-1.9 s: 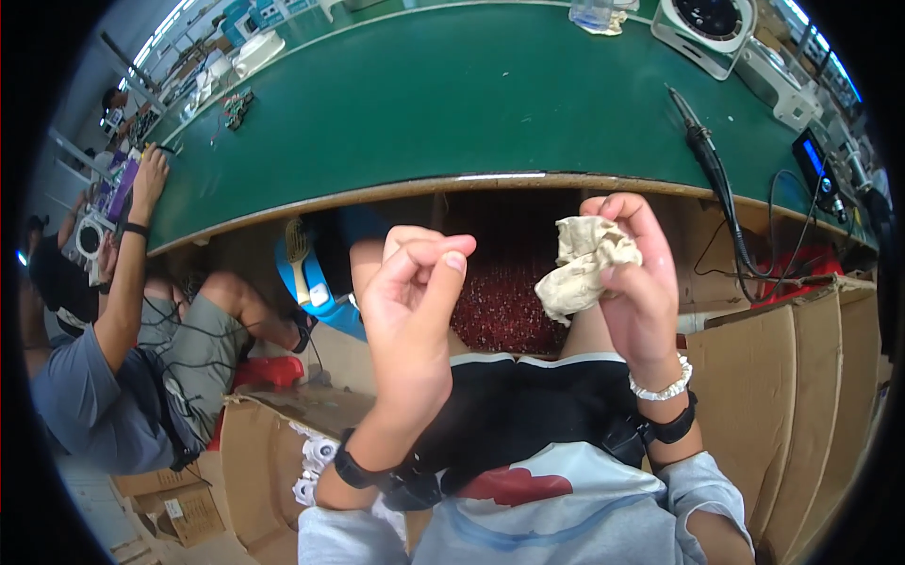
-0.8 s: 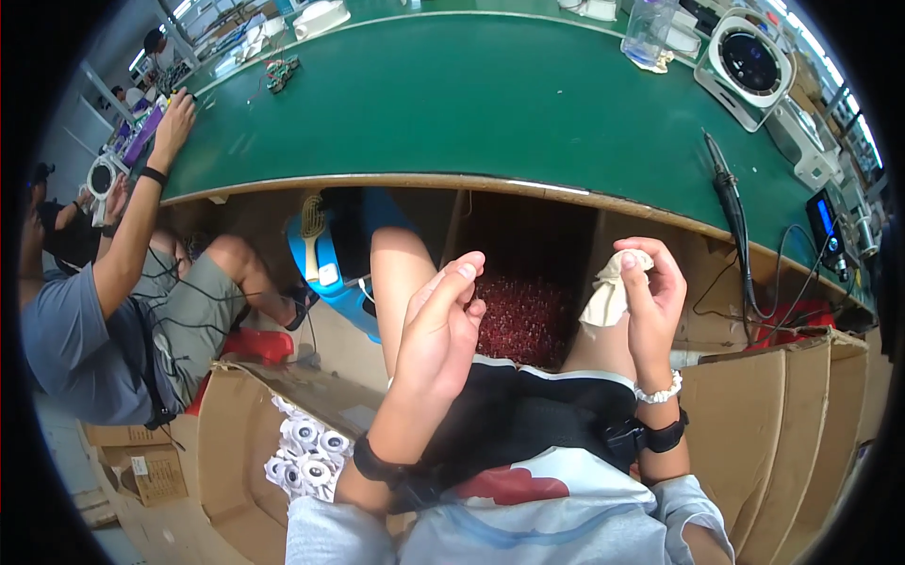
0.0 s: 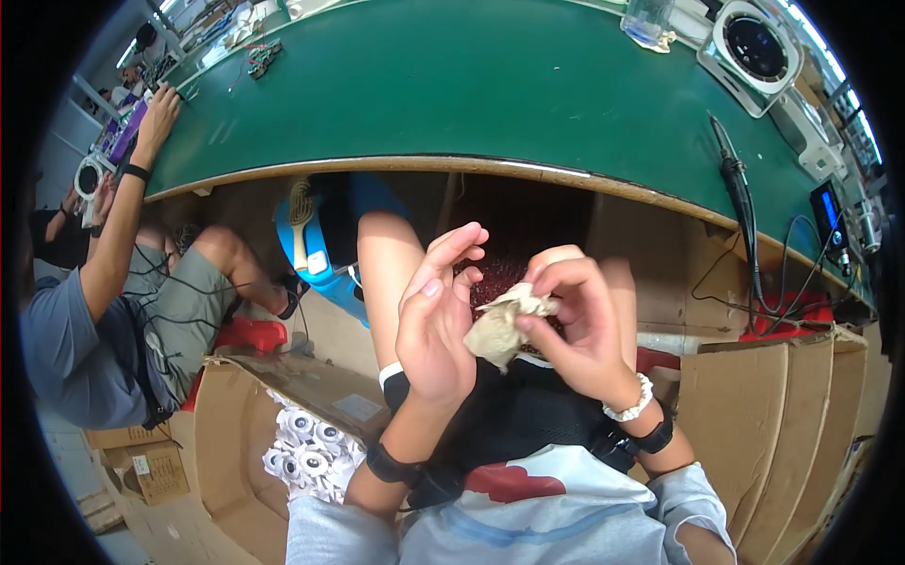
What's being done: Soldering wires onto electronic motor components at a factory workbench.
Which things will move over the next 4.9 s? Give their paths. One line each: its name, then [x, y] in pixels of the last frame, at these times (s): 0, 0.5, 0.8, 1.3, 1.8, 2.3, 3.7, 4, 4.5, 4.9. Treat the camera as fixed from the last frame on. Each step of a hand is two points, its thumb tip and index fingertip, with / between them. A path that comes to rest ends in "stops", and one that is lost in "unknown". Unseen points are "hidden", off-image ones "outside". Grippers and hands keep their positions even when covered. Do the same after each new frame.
crumpled cream tissue: [505, 322] [503, 286] [527, 256] [478, 222] [450, 229] hidden [364, 39] stops
left hand: [428, 285]/[470, 231] [457, 276]/[509, 228] [492, 232]/[534, 166] [485, 215]/[456, 86] unknown
right hand: [529, 318]/[541, 291] [516, 312]/[519, 282] [523, 397]/[535, 210] [588, 465]/[510, 251] [541, 453]/[487, 145] [545, 300]/[535, 179] [574, 298]/[570, 278] [573, 297]/[567, 282] [586, 301]/[576, 287] [608, 314]/[605, 296]

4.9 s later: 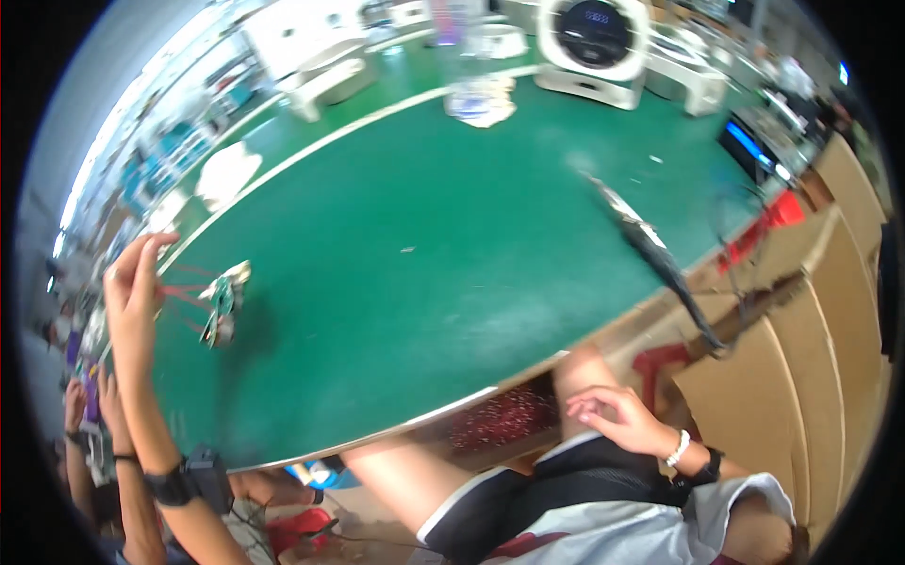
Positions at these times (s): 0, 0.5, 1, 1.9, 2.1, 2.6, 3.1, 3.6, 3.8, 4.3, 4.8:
black soldering iron: [643, 240] [643, 240] [654, 246] [641, 164] [619, 141] [577, 71] [577, 73] [587, 66] [577, 79] [488, 136] [476, 154]
round green motor stator: hidden [367, 253] [368, 257] [368, 257] [368, 257] [368, 257] [368, 257] [457, 202] [417, 202] [410, 214] [406, 211]
red and black wire with white connector: hidden [340, 218] [342, 220] [342, 220] [342, 220] [342, 220] [341, 244] [398, 187] [387, 200] [366, 199] [360, 195]
left hand: [154, 242]/[171, 242] [302, 269]/[278, 237] [278, 511]/[247, 492] [399, 486]/[358, 467] [335, 498]/[321, 480] [322, 246]/[311, 177] [295, 239]/[291, 240] [363, 174]/[339, 190] [376, 200]/[349, 233] [350, 196]/[339, 215] [343, 199]/[331, 199]
right hand: [586, 416]/[575, 400] [654, 357]/[685, 313] [658, 294]/[672, 263] [717, 144]/[647, 143] [679, 121]/[632, 131] [601, 52]/[581, 66] [591, 49]/[585, 65] [610, 47]/[602, 67] [600, 56]/[590, 80] [499, 96]/[497, 116] [483, 106]/[499, 136]

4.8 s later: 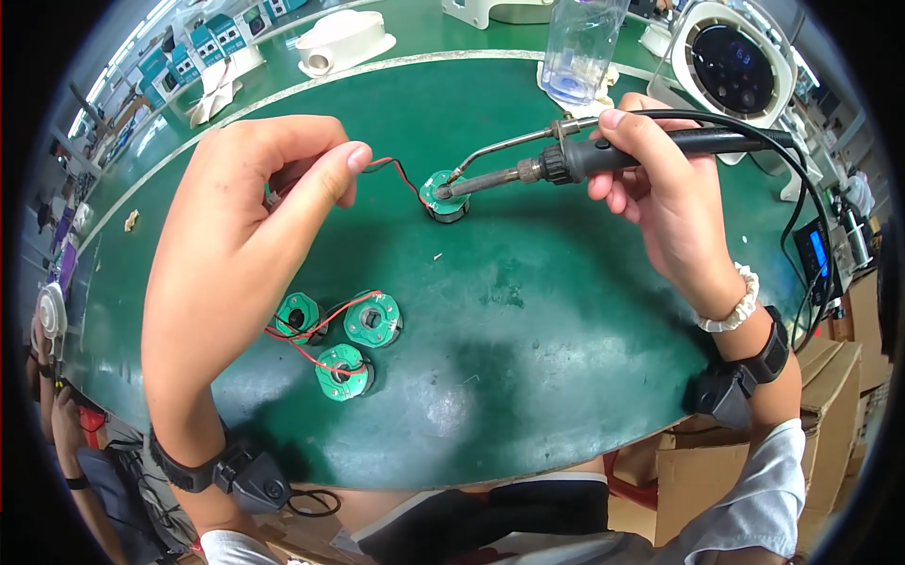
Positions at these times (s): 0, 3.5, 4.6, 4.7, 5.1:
black soldering iron: [573, 161] [564, 174] [563, 165] [563, 164] [552, 173]
round green motor stator: [445, 196] [440, 201] [435, 208] stops
right hand: [613, 104]/[615, 152] [597, 117]/[603, 163] unknown

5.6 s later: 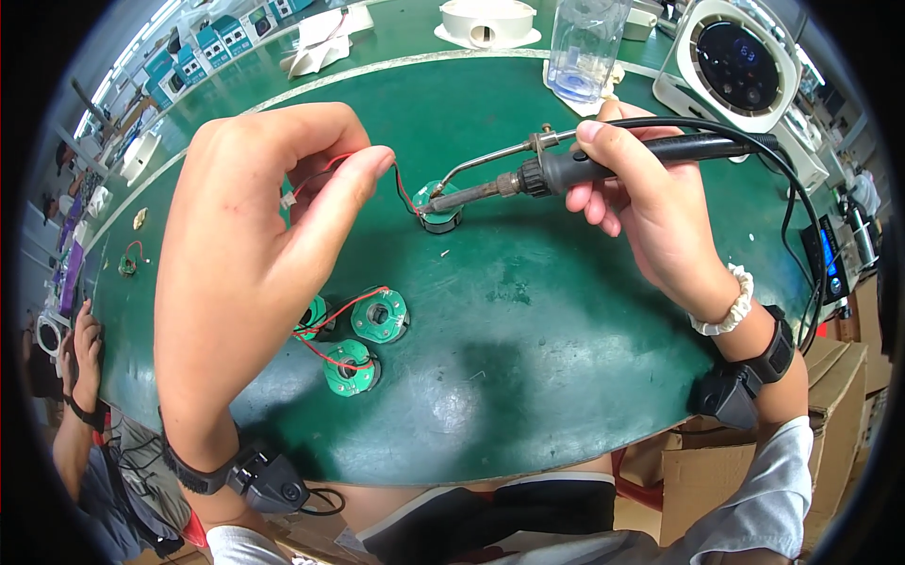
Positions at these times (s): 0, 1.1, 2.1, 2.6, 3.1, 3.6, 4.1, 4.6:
black soldering iron: [554, 174] [583, 149] [560, 178] [559, 179] [559, 181] [601, 131] [641, 105] [663, 94]
red and black wire with white connector: [396, 172] [373, 178] [379, 170] [378, 166] [376, 165] [354, 166] outside hidden
left hand: [371, 165]/[355, 144] [370, 183]/[366, 174] [358, 172]/[352, 162] [358, 167]/[355, 161] [355, 167]/[351, 161] [330, 164]/[326, 153] [516, 555]/[539, 539] [368, 332]/[370, 296]
right hand: [586, 122]/[583, 157] [619, 111]/[605, 140] [593, 135]/[590, 165] [589, 135]/[595, 170] [590, 134]/[598, 173] [639, 88]/[640, 130] [676, 84]/[656, 103] [708, 78]/[681, 91]

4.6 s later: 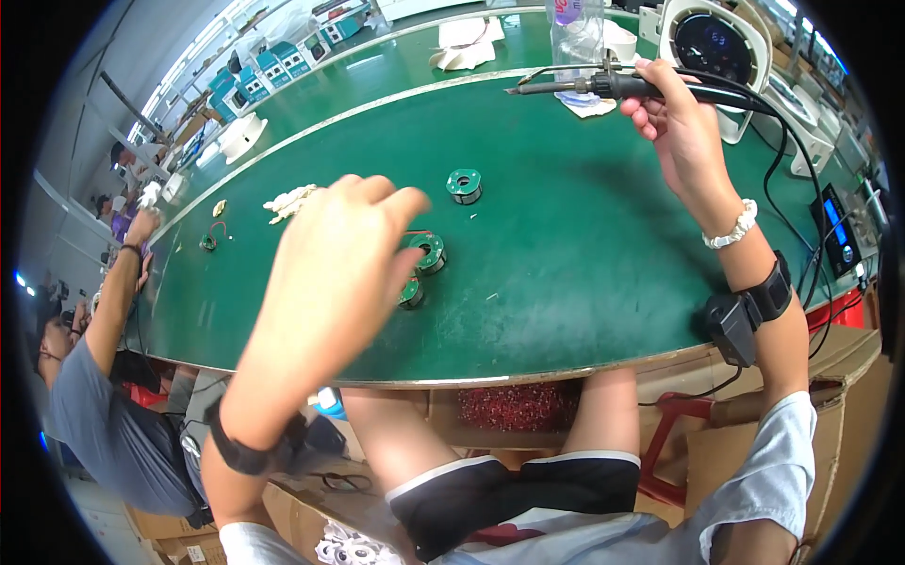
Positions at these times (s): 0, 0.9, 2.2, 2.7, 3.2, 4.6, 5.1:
black soldering iron: [615, 86] [641, 67] [620, 99] [604, 111] [610, 107] [624, 88] [611, 118]
round green motor stator: [428, 253] [426, 205] [492, 181] [487, 181] [488, 182] [488, 197] [516, 180]
left hand: [411, 247]/[413, 221] [403, 143]/[381, 137] [445, 150]/[424, 176] [434, 138]/[435, 171] [427, 166]/[409, 171] [441, 126]/[471, 124] [448, 150]/[449, 170]
right hand: [646, 65]/[631, 81] [667, 52]/[654, 65] [645, 71]/[633, 91] [624, 80]/[619, 102] [631, 77]/[623, 99] [644, 65]/[635, 83] [627, 79]/[621, 94]

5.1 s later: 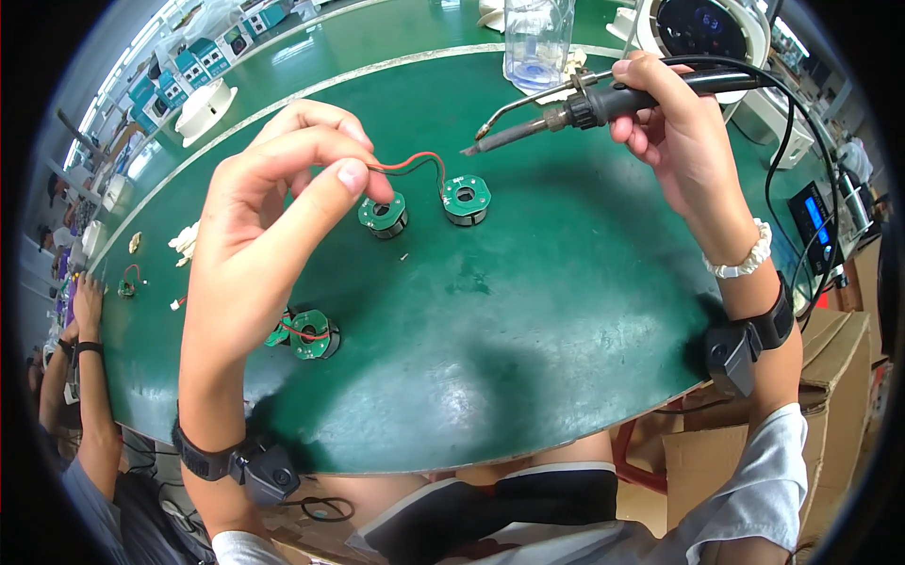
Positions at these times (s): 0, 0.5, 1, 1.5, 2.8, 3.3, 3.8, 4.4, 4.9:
black soldering iron: [597, 109] [575, 137] [546, 168] [535, 175] hidden hidden [524, 176] [528, 176] [532, 179]
round green motor stator: [465, 201] [422, 225] [418, 229] [414, 231] stops
left hand: [359, 174]/[366, 201] [289, 152]/[304, 201] [298, 166]/[294, 235] [296, 164]/[307, 232] [301, 165]/[316, 226] [319, 170]/[336, 219] [321, 171]/[339, 215] [323, 167]/[342, 214] [329, 172]/[350, 226]
right hand: [624, 58]/[612, 77] [603, 75]/[589, 98] [583, 111]/[572, 152] [571, 118]/[564, 157] unknown

